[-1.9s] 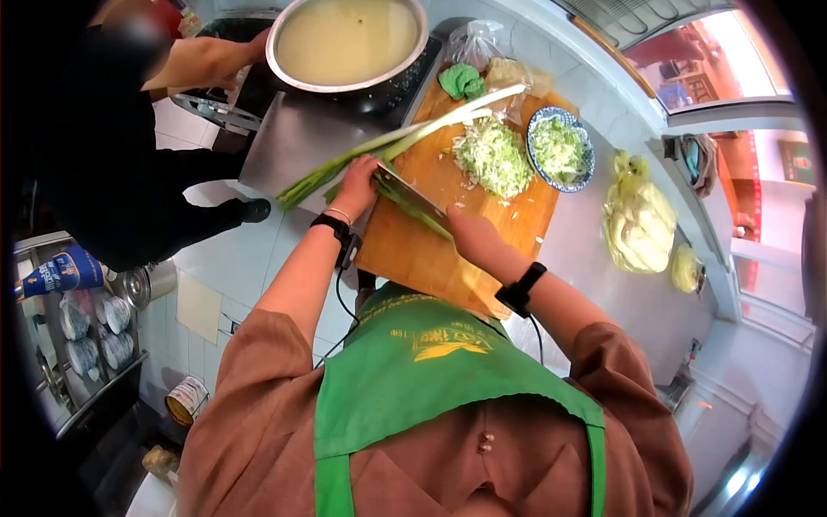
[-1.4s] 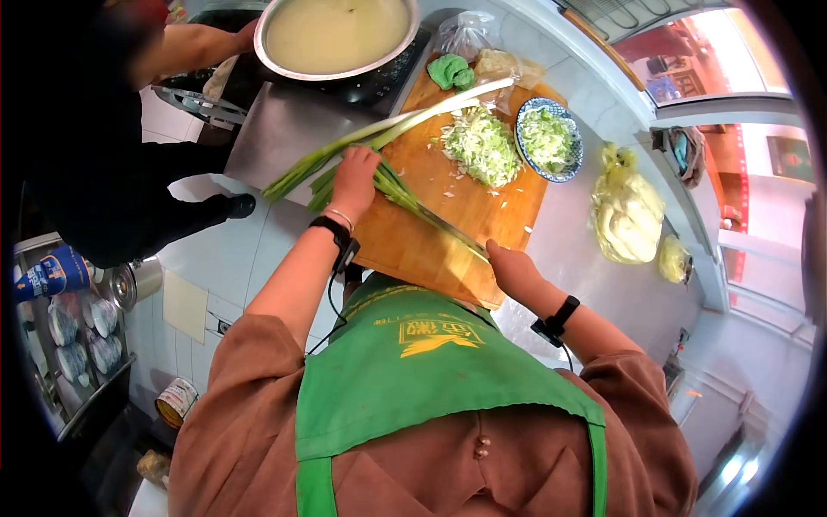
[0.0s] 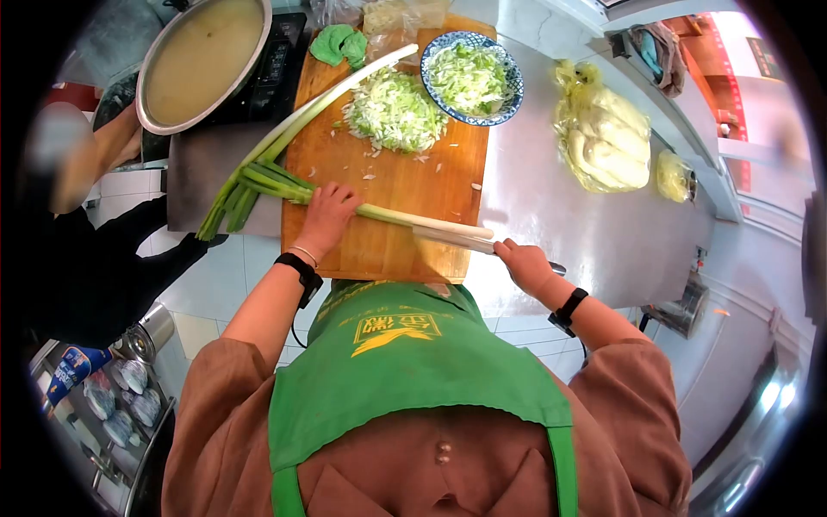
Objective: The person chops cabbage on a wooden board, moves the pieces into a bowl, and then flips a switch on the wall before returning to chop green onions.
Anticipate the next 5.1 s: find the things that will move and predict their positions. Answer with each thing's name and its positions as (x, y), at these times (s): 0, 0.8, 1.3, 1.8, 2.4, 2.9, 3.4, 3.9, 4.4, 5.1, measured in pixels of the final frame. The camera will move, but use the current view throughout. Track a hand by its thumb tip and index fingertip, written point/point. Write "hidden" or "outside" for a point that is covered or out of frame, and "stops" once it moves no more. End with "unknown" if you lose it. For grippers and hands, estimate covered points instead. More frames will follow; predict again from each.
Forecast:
kitchen cleaver: (455, 239) (437, 234) (430, 233) (380, 226) (300, 209) (370, 223) (443, 233) (442, 229) (425, 217) (374, 214)
long green onion: (368, 211) (356, 212) (352, 212) (318, 204) (332, 202) (333, 202) (351, 203) (346, 204) (344, 212) (343, 216)
left hand: (349, 210)/(359, 199) (358, 197)/(359, 196) (356, 198)/(357, 193) (263, 192)/(267, 180) (266, 189)/(270, 180) (293, 194)/(295, 185) (322, 194)/(322, 189) (324, 189)/(326, 183) (326, 220)/(326, 211) (320, 225)/(325, 213)
right hand: (506, 254)/(499, 247) (498, 246)/(487, 238) (483, 241)/(476, 235) (423, 242)/(423, 236) (359, 230)/(350, 221) (427, 247)/(416, 234) (502, 255)/(491, 242) (491, 241)/(484, 234) (469, 241)/(470, 231) (429, 217)/(427, 212)

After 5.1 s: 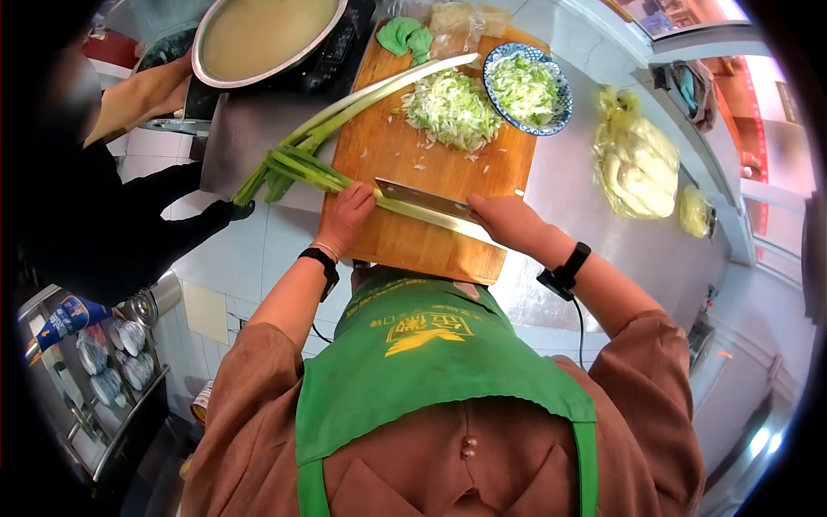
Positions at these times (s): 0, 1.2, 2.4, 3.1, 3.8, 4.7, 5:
kitchen cleaver: (425, 200) (489, 204) (441, 181) (374, 165) (484, 219) (417, 186) (408, 189)
long green onion: (385, 203) (387, 221) (380, 220) stops
long green onion: (329, 127) (329, 127) (382, 173) (384, 175) (409, 183) (385, 188) (381, 193)
left hand: (366, 204)/(374, 193) (377, 222)/(387, 210) (347, 172)/(348, 157) (333, 166)/(331, 152) (377, 175)/(384, 161) (345, 175)/(354, 161) (330, 182)/(338, 167)
right hand: (478, 211)/(477, 206) (521, 232)/(523, 225) (477, 212)/(480, 207) (428, 185)/(423, 176) (529, 244)/(524, 236) (468, 204)/(472, 200) (462, 205)/(462, 200)

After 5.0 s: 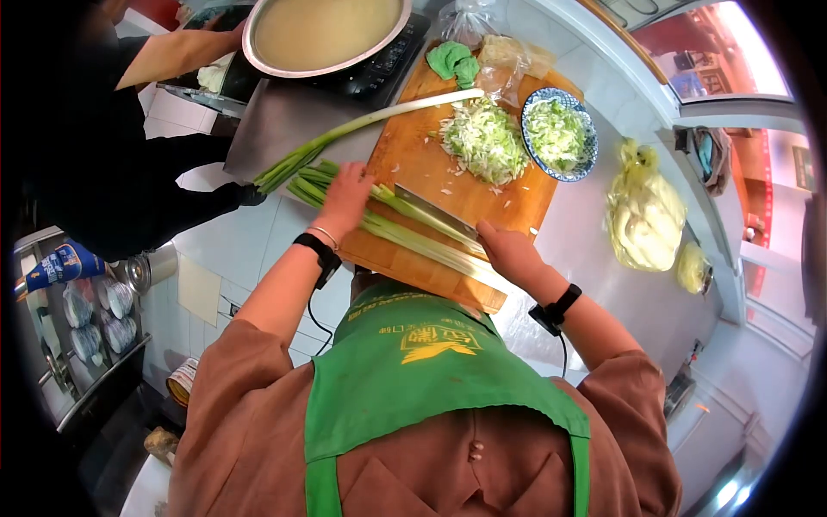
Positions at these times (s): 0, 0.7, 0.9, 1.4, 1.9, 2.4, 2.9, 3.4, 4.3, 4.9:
kitchen cleaver: (437, 212) (427, 211) (414, 206) (404, 205) (476, 240) (492, 250) (541, 260) (503, 244) (487, 229) (487, 223)
long green onion: (394, 234) (394, 234) (394, 234) (394, 234) (394, 234) (394, 234) (393, 229) (371, 218) stops
left hand: (360, 190)/(371, 177) (353, 193)/(358, 180) (353, 194)/(358, 178) (351, 190)/(356, 179) (355, 192)/(358, 177) (355, 191)/(361, 177) (471, 262)/(494, 240) (471, 259)/(487, 246) stops
right hand: (484, 237)/(485, 232) (474, 235)/(480, 230) (462, 230)/(467, 225) (461, 226)/(453, 217) (522, 259)/(518, 251) (530, 266)/(531, 260) (543, 300)/(547, 300) (516, 282)/(522, 277) (518, 287)/(517, 267) (505, 262)/(510, 258)

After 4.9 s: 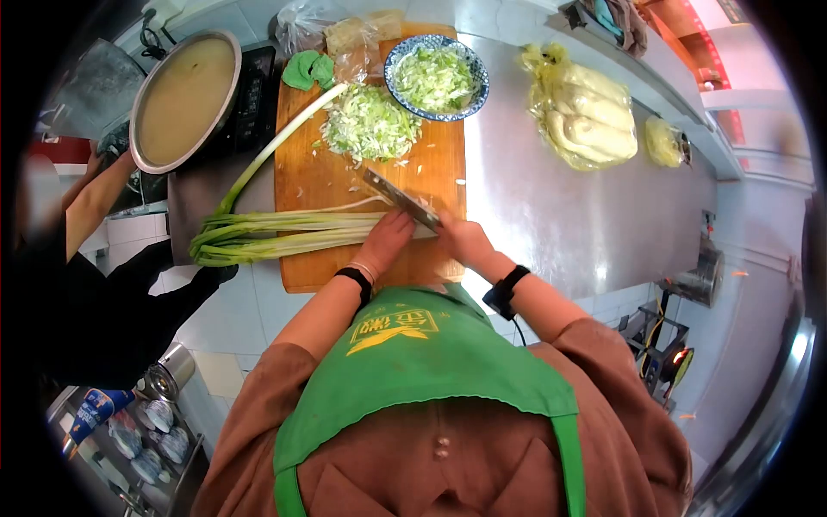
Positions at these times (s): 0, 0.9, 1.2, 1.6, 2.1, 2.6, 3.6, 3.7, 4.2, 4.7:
kitchen cleaver: (402, 199) (424, 212) (414, 198) (412, 194) (420, 207) (417, 211) (399, 196) (407, 194) (425, 192) (411, 212)
left hand: (406, 234)/(413, 224) (407, 233)/(414, 219) (406, 231)/(413, 220) (406, 231)/(413, 219) (405, 231)/(412, 220) (406, 231)/(409, 220) (402, 236)/(406, 221) (395, 229)/(398, 213) (394, 230)/(395, 200) (397, 234)/(404, 220)
right hand: (438, 227)/(441, 221) (465, 249)/(464, 238) (455, 231)/(455, 222) (452, 224)/(452, 218) (456, 237)/(456, 230) (452, 240)/(455, 236) (433, 227)/(437, 221) (439, 220)/(445, 215) (457, 230)/(461, 220) (454, 250)/(453, 241)

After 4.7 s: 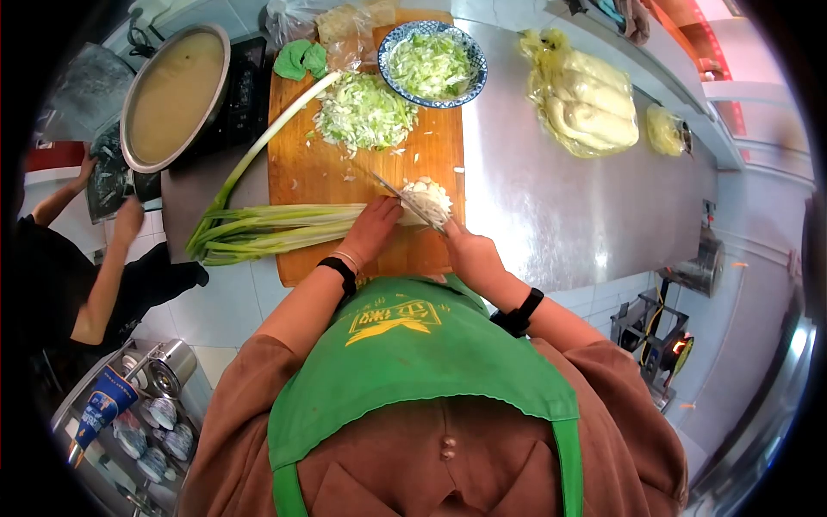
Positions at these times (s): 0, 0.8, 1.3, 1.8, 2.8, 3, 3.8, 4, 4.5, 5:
right hand: (453, 240)/(451, 231) (441, 224)/(441, 216) (438, 225)/(440, 217) (452, 242)/(451, 233) (445, 243)/(447, 235) (434, 243)/(437, 235) (463, 227)/(463, 219) (470, 231)/(469, 223) (452, 229)/(451, 219) (451, 221)/(453, 214)

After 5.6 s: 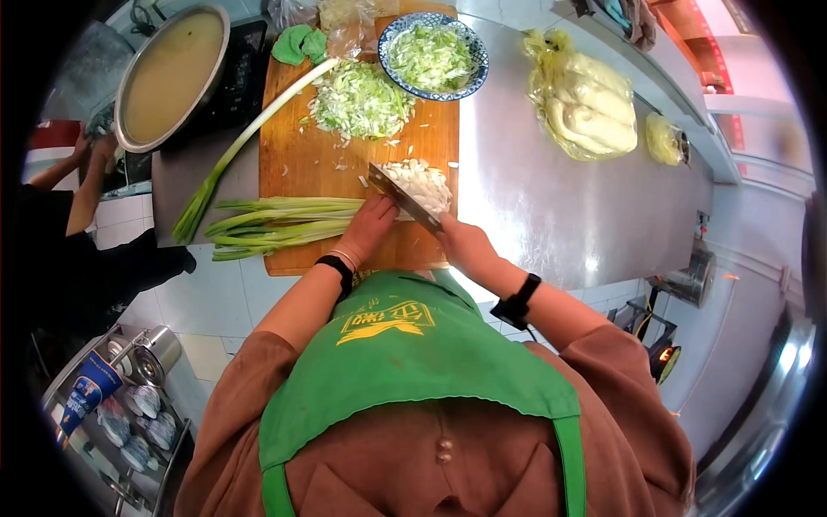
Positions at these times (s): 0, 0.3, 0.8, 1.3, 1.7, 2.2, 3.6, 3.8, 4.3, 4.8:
kitchen cleaver: (404, 198) (390, 184) (382, 184) (382, 180) (375, 188) (362, 178) (396, 184) (409, 189) (403, 184) (399, 187)
left hand: (391, 219)/(397, 209) (383, 220)/(387, 207) (379, 222)/(386, 209) (381, 223)/(385, 209) (377, 222)/(378, 208) (376, 223)/(377, 209) (392, 218)/(396, 205) stops
right hand: (439, 230)/(445, 225) (425, 214)/(430, 207) (421, 212)/(424, 207) (417, 214)/(421, 208) (415, 225)/(416, 217) (396, 209)/(402, 205) (439, 214)/(434, 197) (449, 221)/(449, 209) (447, 219)/(444, 208) (440, 221)/(442, 215)

